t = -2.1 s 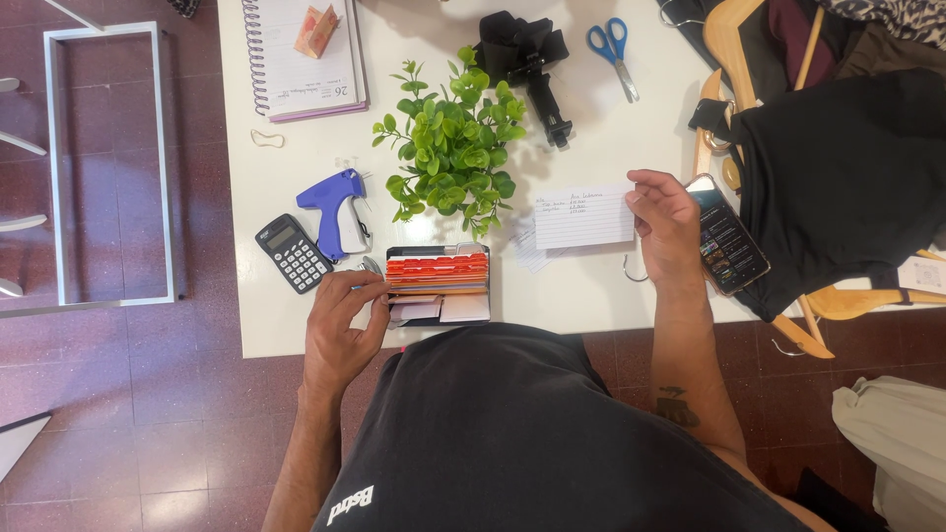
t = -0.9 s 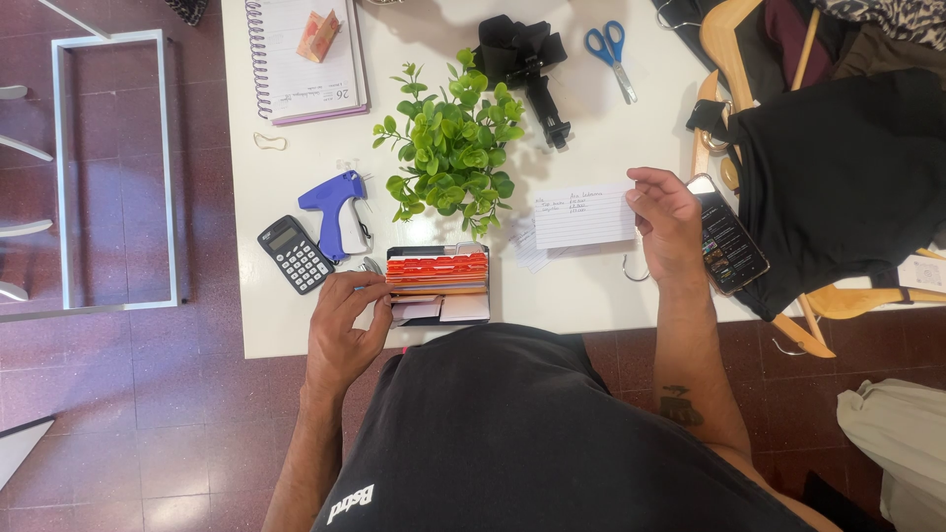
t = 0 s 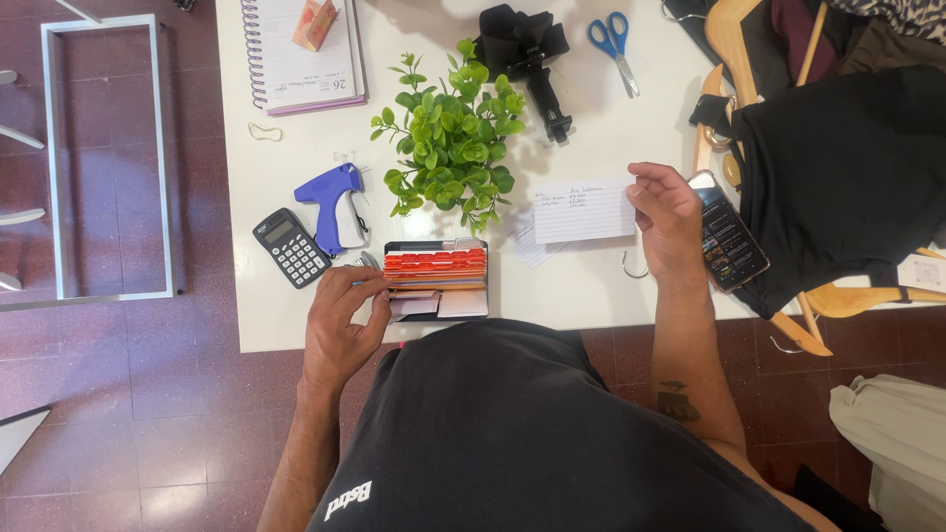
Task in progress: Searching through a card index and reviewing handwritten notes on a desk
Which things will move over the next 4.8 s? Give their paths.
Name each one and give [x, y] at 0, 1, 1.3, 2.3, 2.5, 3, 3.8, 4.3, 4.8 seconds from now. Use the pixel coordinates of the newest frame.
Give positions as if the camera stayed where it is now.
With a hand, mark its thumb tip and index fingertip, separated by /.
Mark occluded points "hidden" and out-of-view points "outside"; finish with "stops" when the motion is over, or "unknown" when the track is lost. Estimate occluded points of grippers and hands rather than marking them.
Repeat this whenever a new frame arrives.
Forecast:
lined index card with a short handwritten note: [585, 210] [581, 212] [583, 213] [579, 209] [585, 209] [608, 212] [596, 221] [558, 223] [551, 260]
left hand: [381, 288]/[392, 283] [384, 287]/[393, 282] [387, 289]/[395, 282] [377, 291]/[383, 287] [390, 280]/[394, 271] [397, 265]/[401, 258] [397, 265]/[402, 259] [387, 288]/[365, 261] [385, 286]/[380, 280]
right hand: [631, 189]/[634, 167] [626, 192]/[628, 169] [626, 191]/[629, 169] [621, 188]/[626, 168] [633, 187]/[635, 167] [645, 189]/[647, 173] [625, 189]/[631, 185] [589, 213]/[605, 175] [555, 315]/[544, 227]

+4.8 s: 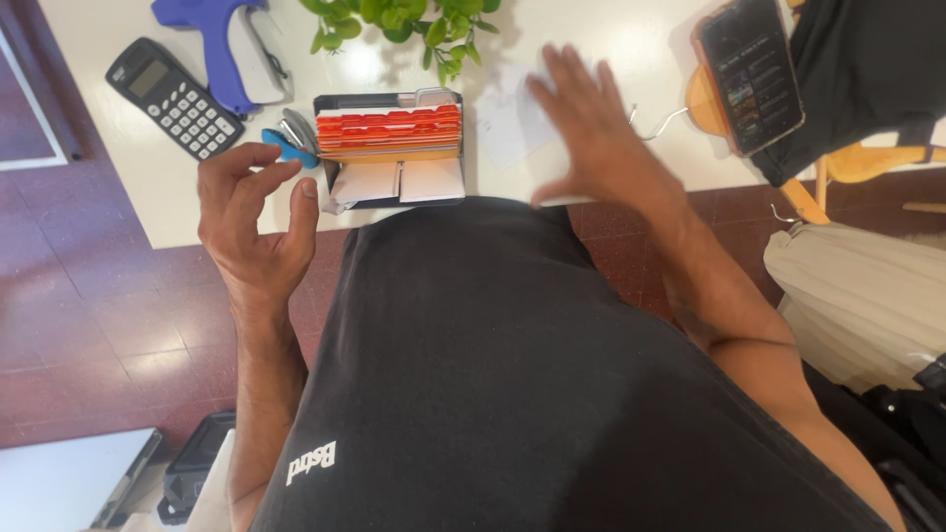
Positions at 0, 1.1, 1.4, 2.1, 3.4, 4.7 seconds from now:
lined index card with a short handwritten note: [535, 121] [535, 175] [535, 177] [528, 183] [544, 114] [584, 54]
lined index card with a medium handwritten list: hidden [542, 138] hidden hidden [539, 78] [538, 83]
left hand: [305, 175]/[296, 165] [325, 167]/[324, 170] [328, 169]/[327, 168] [325, 179]/[323, 177] [322, 161]/[323, 157] [322, 185]/[319, 178]
right hand: [536, 195]/[529, 72] [553, 186]/[546, 184] [533, 206]/[539, 178] [545, 212]/[530, 165] [559, 157]/[594, 71] [556, 111]/[571, 37]

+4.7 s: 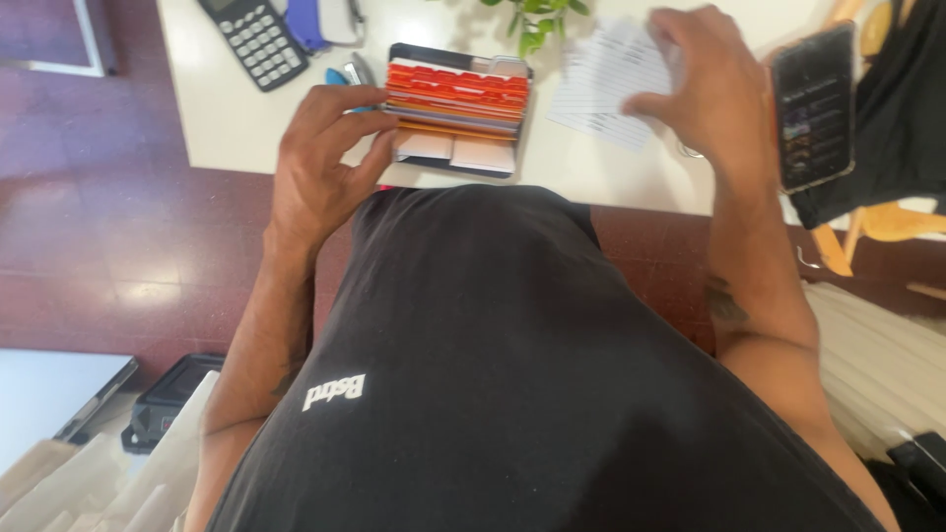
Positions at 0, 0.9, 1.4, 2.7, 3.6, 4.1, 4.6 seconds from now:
lined index card with a short handwritten note: [662, 56] [723, 81] [653, 118] hidden hidden hidden hidden
left hand: [392, 127]/[391, 119] [398, 115]/[392, 109] [401, 122]/[401, 102] [398, 123]/[384, 98] [394, 109]/[392, 92] stops
right hand: [620, 108]/[653, 37] [738, 10]/outside [652, 99]/[650, 59] [635, 103]/[684, 44] [633, 109]/[666, 40] [637, 101]/[666, 30] [637, 100]/[663, 29]

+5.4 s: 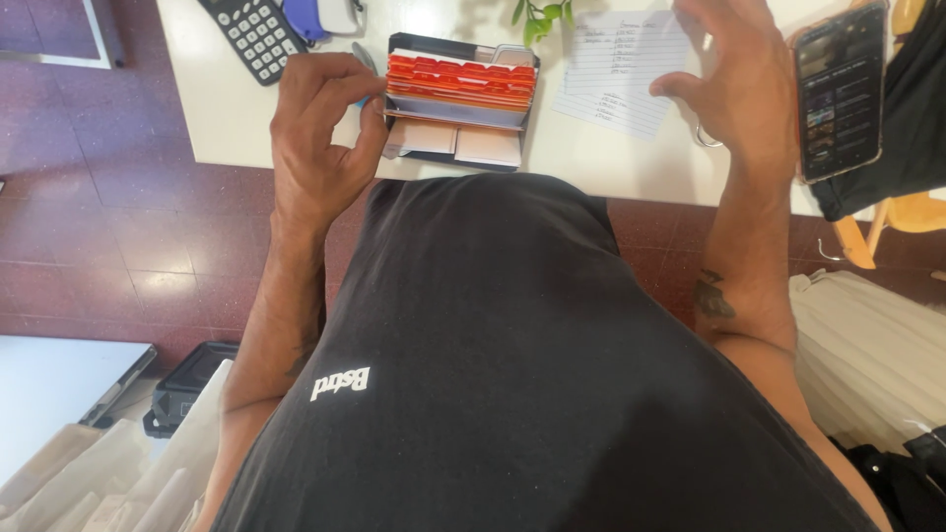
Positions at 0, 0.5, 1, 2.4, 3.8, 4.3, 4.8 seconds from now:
lined index card with a medium handwritten list: [630, 52] [638, 52] [694, 46] [462, 99] hidden hidden hidden
lined index card with a long handwritten list: [610, 109] [610, 109] [610, 109] [610, 109] [610, 109] [679, 65] [699, 56]
left hand: [371, 96]/[380, 81] [382, 94]/[390, 71] [387, 102]/[395, 98] [389, 125]/[398, 136] [426, 109]/[420, 97] [440, 124]/[422, 101] [428, 110]/[416, 100]
right hand: [649, 87]/[680, 17] [663, 72]/[686, 12] [751, 56]/[774, 51] [538, 91]/[541, 76] [586, 121]/[679, 53] [586, 120]/[678, 54] [608, 121]/[700, 52]

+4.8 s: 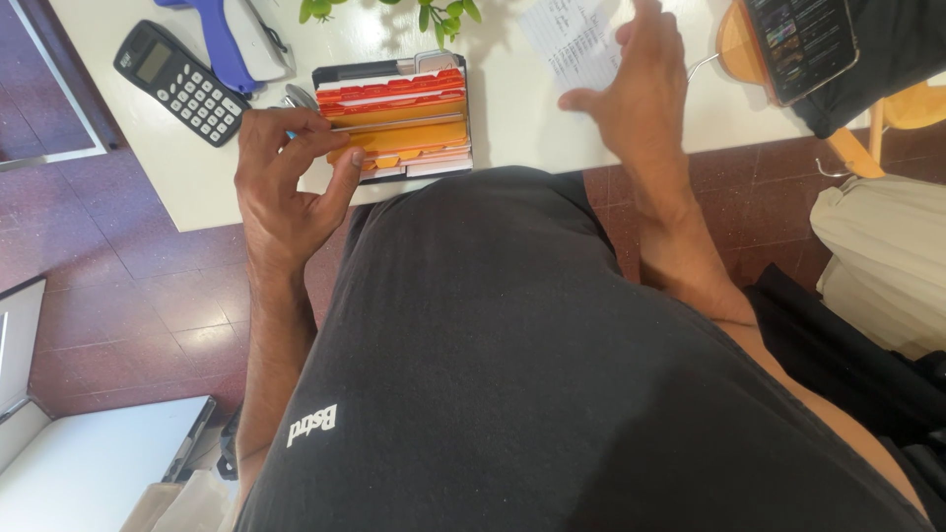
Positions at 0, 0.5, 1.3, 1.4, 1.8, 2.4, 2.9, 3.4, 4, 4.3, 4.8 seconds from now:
lined index card with a long handwritten list: [573, 41] [567, 39] [558, 52] [569, 46] [580, 44] [576, 15] [589, 16] [595, 13] [601, 7] [603, 1] outside
left hand: [355, 145]/[342, 138] [352, 143]/[342, 137] [347, 145]/[339, 140] [344, 142]/[335, 139] [327, 118]/[313, 108] [333, 128]/[325, 123] [320, 118]/[323, 120] [317, 118]/[324, 120] [317, 118]/[325, 119] [319, 115]/[324, 117] [324, 109]/[327, 116]
right hand: [554, 99]/[626, 8] [557, 98]/[631, 18] [572, 82]/[589, 58] [580, 64]/[596, 41] [621, 18]/outside [625, 23]/outside [631, 20]/outside [642, 16]/outside [649, 14]/outside stops

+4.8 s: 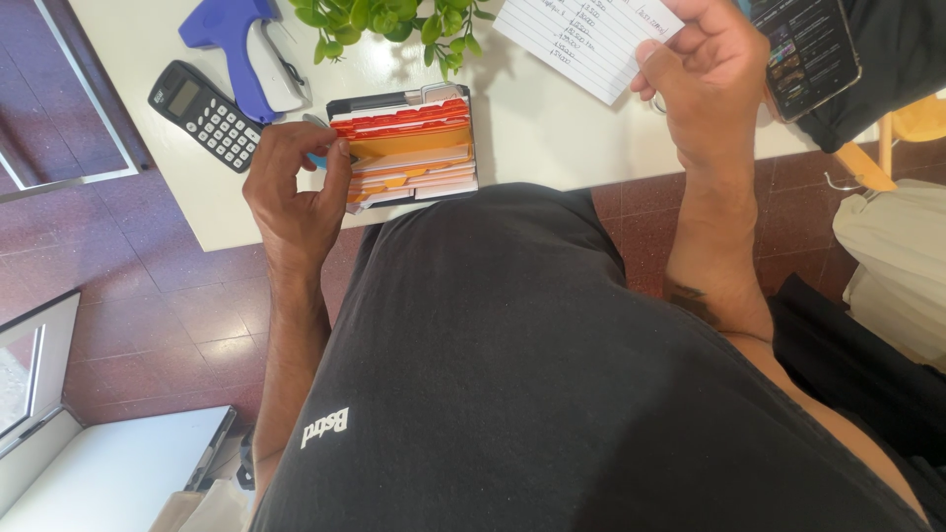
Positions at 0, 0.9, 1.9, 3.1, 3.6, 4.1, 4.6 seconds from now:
lined index card with a long handwritten list: [587, 34] [589, 9] outside [555, 108] [437, 286] [525, 199] [557, 116]
bunch of red and orange tabbed index dividers: [404, 146] [404, 149] [404, 149] [404, 149] [404, 149] [404, 149] [400, 127]
left hand: [333, 139]/[336, 146] [338, 138]/[309, 125] [341, 149]/[323, 171] [218, 227]/[230, 239] [228, 294]/[239, 306] [264, 296]/[264, 295] [331, 181]/[308, 180]
right hand: [643, 43]/[652, 2] [649, 34]/outside [655, 22]/outside [612, 173]/[627, 132] [506, 291]/[506, 297] [555, 245]/[568, 231] [606, 150]/[620, 126]

